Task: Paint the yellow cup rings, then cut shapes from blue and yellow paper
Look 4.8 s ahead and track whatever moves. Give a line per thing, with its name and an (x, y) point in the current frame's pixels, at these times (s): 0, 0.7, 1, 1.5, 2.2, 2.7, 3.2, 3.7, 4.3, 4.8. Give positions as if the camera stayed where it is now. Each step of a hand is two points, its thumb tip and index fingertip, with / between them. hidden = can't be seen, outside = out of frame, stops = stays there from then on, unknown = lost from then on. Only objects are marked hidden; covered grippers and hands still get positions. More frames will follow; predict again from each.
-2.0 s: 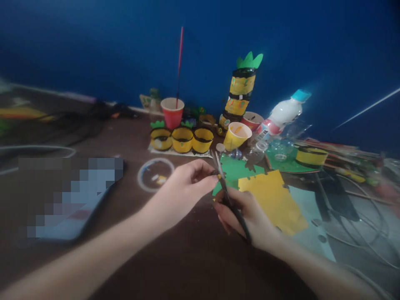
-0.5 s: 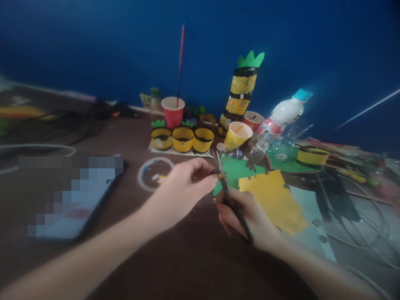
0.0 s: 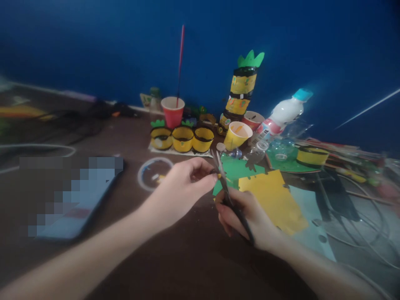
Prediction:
black-handled scissors: (226, 193) (227, 194) (227, 194) (227, 194) (227, 194) (227, 194) (230, 186) (232, 182) stops
tiny yellow paper cutout: (219, 176) (220, 178) (220, 178) (220, 178) (219, 178) (219, 177) (214, 175) (215, 189) stops
left hand: (217, 176)/(217, 180) (216, 179)/(217, 184) (216, 179)/(217, 183) (217, 177)/(217, 182) (214, 176)/(215, 180) (215, 176)/(214, 180) (213, 173)/(207, 179) (214, 186)/(209, 192) stops
right hand: (216, 209)/(222, 214) (216, 209)/(223, 215) (216, 210)/(223, 215) (217, 208)/(222, 215) (217, 209)/(223, 216) (217, 210)/(222, 215) (218, 196)/(224, 205) (218, 192)/(221, 196) stops

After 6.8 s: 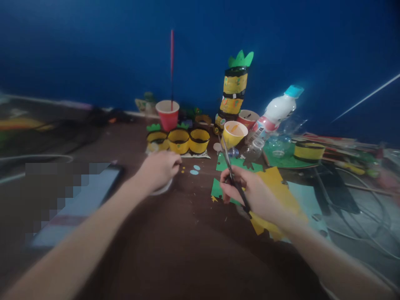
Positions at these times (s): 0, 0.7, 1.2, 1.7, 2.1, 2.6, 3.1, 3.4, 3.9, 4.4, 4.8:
black-handled scissors: (232, 173) (242, 177) (248, 182) (290, 142) (304, 138) (229, 178) (239, 168) (254, 162) (241, 167) (226, 184) (234, 179)
yellow paper sheet: (273, 203) (273, 210) (237, 242) (212, 195) (212, 159) (199, 150) (183, 137) (210, 132) (174, 107) (201, 132) (198, 131)
left hand: (178, 165)/(180, 167) (183, 169)/(183, 173) (229, 213)/(223, 205) unknown
right hand: (221, 185)/(224, 185) (256, 186)/(238, 181) (241, 189)/(236, 182) (256, 158)/(269, 147) (267, 149)/(281, 140) (218, 193)/(220, 187) (224, 181)/(217, 176) (232, 176)/(234, 176) (225, 177)/(226, 180) (212, 196)/(213, 197) (220, 189)/(218, 195)

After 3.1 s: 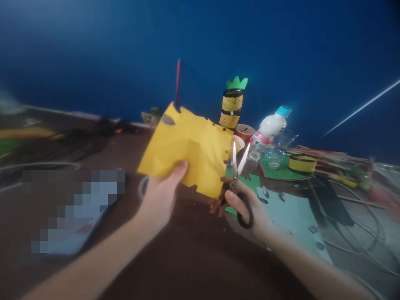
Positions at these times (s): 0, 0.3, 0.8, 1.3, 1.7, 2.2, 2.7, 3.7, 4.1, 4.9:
black-handled scissors: (236, 179) (249, 174) (238, 178) (226, 193) (232, 189) (235, 186) (235, 186) (225, 199) (221, 202) (218, 212)
yellow paper sheet: (189, 152) (212, 148) (183, 128) (204, 148) (201, 147) (198, 153) (203, 145) (214, 144) (214, 147) (219, 157)
left hand: (187, 165)/(182, 149) (185, 158)/(186, 146) (179, 151)/(176, 137) (201, 174)/(198, 159) (207, 179)/(202, 166) (208, 185)/(203, 175) (206, 180)/(198, 164) (195, 165)/(192, 152) (194, 163)/(194, 151) (193, 172)/(195, 166)
right hand: (223, 190)/(217, 186) (230, 186)/(232, 186) (224, 187)/(225, 189) (212, 204)/(213, 205) (220, 198)/(218, 204) (224, 196)/(223, 206) (222, 196)/(226, 207) (212, 208)/(220, 216) (211, 215)/(218, 222) (211, 228)/(221, 234)

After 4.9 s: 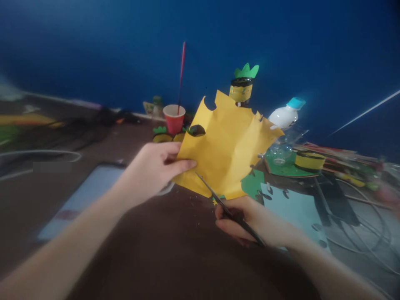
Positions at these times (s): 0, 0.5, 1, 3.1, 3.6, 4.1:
black-handled scissors: (223, 206) (221, 214) (218, 225) hidden hidden (222, 226)
yellow paper sheet: (226, 148) (230, 156) (233, 171) (262, 237) (266, 240) (260, 187)
small round yellow paper cutout: hidden hidden hidden (196, 272) (194, 268) (204, 222)
left hand: (198, 164)/(199, 157) (196, 171)/(198, 167) (200, 184)/(203, 180) (223, 238)/(237, 233) (224, 245)/(238, 235) (227, 195)/(238, 193)
right hand: (214, 222)/(225, 229) (218, 236)/(228, 241) (222, 255)/(231, 256) unknown

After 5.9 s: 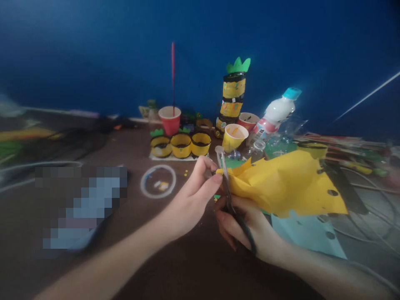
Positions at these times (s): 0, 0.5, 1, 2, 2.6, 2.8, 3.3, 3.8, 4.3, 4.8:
black-handled scissors: (228, 194) (228, 194) (229, 193) (229, 194) (230, 194) (239, 195) (243, 194) (220, 180) (212, 184) (214, 184)
yellow paper sheet: (284, 183) (283, 184) (257, 168) (264, 171) (267, 168) (270, 169) (251, 184) stops
small round yellow paper cutout: (219, 172) (219, 172) (218, 171) (218, 173) (219, 170) (230, 168) (221, 165) (205, 162) (207, 168) (208, 170)
left hand: (220, 171)/(216, 179) (219, 172)/(217, 181) (220, 170)/(220, 177) (216, 169)/(212, 182) (219, 168)/(213, 180) (233, 166)/(228, 174) (224, 166)/(221, 171) (206, 162)/(203, 169) (204, 170)/(201, 178) (206, 173)/(204, 180)
right hand: (216, 213)/(222, 223) (217, 214)/(224, 225) (218, 214)/(225, 223) (218, 217)/(225, 225) (217, 216)/(226, 225) (222, 205)/(230, 217) (237, 197)/(220, 191) (206, 195)/(206, 198) (197, 198)/(204, 205) (199, 199)/(205, 206)

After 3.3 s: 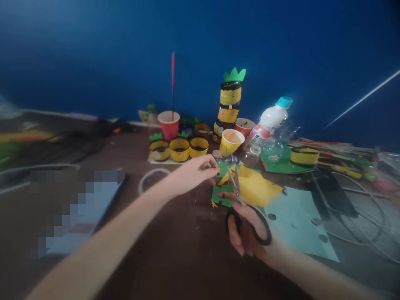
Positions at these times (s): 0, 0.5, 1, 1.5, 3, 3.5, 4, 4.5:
black-handled scissors: (239, 197) (216, 184) (209, 188) stops
small round yellow paper cutout: (218, 169) (202, 167) (204, 173) stops
left hand: (221, 170)/(218, 175) (203, 166)/(201, 174) (202, 174)/(199, 182) (203, 177)/(201, 184) stops
right hand: (232, 200)/(217, 194) (203, 198)/(203, 201) (194, 201)/(201, 208) (197, 202)/(202, 209) (197, 202)/(203, 210) stops

